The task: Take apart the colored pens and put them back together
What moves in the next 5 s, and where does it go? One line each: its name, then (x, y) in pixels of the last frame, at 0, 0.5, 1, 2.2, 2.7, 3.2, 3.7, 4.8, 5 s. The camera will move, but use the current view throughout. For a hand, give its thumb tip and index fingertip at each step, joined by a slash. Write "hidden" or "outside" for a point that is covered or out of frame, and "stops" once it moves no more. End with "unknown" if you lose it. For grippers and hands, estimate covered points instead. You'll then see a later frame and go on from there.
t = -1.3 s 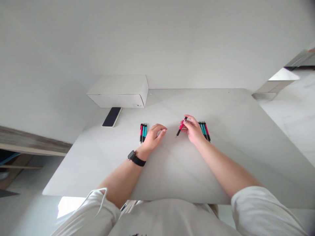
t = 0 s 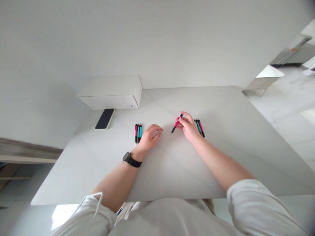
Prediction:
pink pen with black grip: (177, 123) (182, 120) (210, 116) (202, 128) stops
teal pen (barrel): (140, 132) (140, 132) (140, 132) (140, 132) (140, 130) (156, 133) (164, 131) (167, 129) (168, 128)
right hand: (180, 119)/(182, 113) (184, 115)/(185, 109) (207, 111)/(208, 104) (201, 119)/(202, 117) (193, 117)/(192, 116) (175, 130)/(172, 128) (172, 127)/(172, 128) (176, 124)/(175, 126) (176, 124)/(175, 127)

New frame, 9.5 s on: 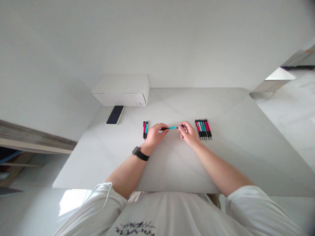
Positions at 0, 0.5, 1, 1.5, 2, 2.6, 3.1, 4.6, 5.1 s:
teal pen (barrel): (174, 128) (174, 128) (178, 125) (187, 122) (186, 128) (189, 120) (188, 130) hidden (185, 133)
right hand: (180, 128)/(180, 126) (180, 128)/(180, 127) (185, 124)/(183, 123) (194, 118)/(192, 120) (189, 123)/(189, 124) (194, 118)/(195, 118) (187, 124)/(190, 123) (181, 129)/(180, 129) (184, 126)/(183, 127)

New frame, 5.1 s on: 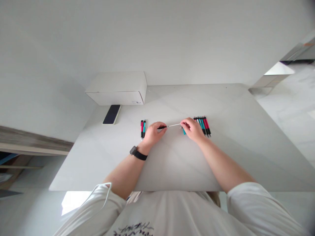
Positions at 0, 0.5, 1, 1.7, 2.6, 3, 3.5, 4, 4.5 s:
black pen grip section: (161, 128) (161, 129) (159, 127) (160, 127) (159, 127) (157, 125) (159, 123) (167, 131) (172, 126)
small metal spring: hidden hidden (165, 125) (165, 125) (165, 124) (171, 125) (170, 129) stops
left hand: (166, 129)/(166, 127) (164, 129)/(165, 129) (163, 127)/(164, 127) (164, 127)/(164, 127) (163, 127)/(164, 126) (162, 123)/(161, 122) (163, 124)/(164, 122) (171, 133)/(170, 125) (167, 128)/(167, 126)
right hand: (183, 124)/(181, 125) (184, 121)/(183, 123) (182, 116)/(183, 120) (174, 119)/(178, 122) (167, 125)/(167, 126) (174, 124)/(173, 124) (173, 124)/(171, 126) (172, 131)/(172, 133) (177, 126)/(177, 129)

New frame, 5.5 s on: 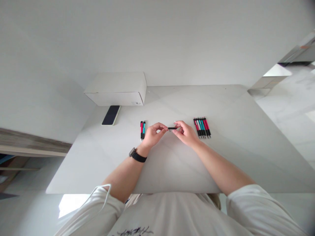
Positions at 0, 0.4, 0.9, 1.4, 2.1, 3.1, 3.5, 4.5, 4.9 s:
black pen grip section: (172, 128) (172, 128) (172, 129) (175, 126) (177, 124) (164, 130) stops
silver pen tip cone: (167, 128) (167, 129) (167, 129) (162, 126) (160, 129) stops
left hand: (168, 129)/(167, 129) (168, 129)/(167, 129) (167, 129)/(167, 129) (163, 127)/(163, 127) (159, 131)/(161, 131) (155, 124)/(157, 120) (157, 124)/(159, 120) (170, 145)/(174, 145) (168, 137)/(170, 135)
right hand: (174, 130)/(174, 126) (174, 130)/(174, 128) (176, 129)/(175, 131) (178, 128)/(177, 126) (179, 125)/(179, 123) (165, 126)/(164, 126) (165, 125)/(164, 125) (179, 149)/(176, 147) (178, 147)/(177, 147)

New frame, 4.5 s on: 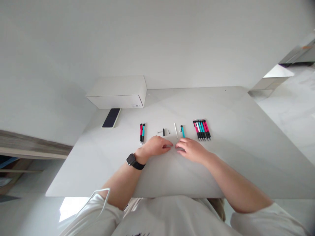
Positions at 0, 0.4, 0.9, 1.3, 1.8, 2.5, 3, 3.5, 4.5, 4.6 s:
black pen grip section: (164, 132) (164, 132) (164, 132) (163, 132) (170, 129) (171, 130) stops
silver pen tip cone: (159, 132) (159, 132) (160, 130) (160, 129) (164, 127) (166, 130) stops
left hand: (169, 148)/(174, 147) (168, 140)/(170, 138) (160, 133)/(160, 128) (159, 130)/(161, 131) (164, 129)/(164, 128) (167, 132)/(166, 131) stops
right hand: (178, 152)/(176, 149) (177, 150)/(176, 149) (174, 135)/(171, 134) (165, 130)/(163, 131) (175, 130)/(173, 130) (176, 131)/(174, 130) (176, 132)/(173, 131) stops

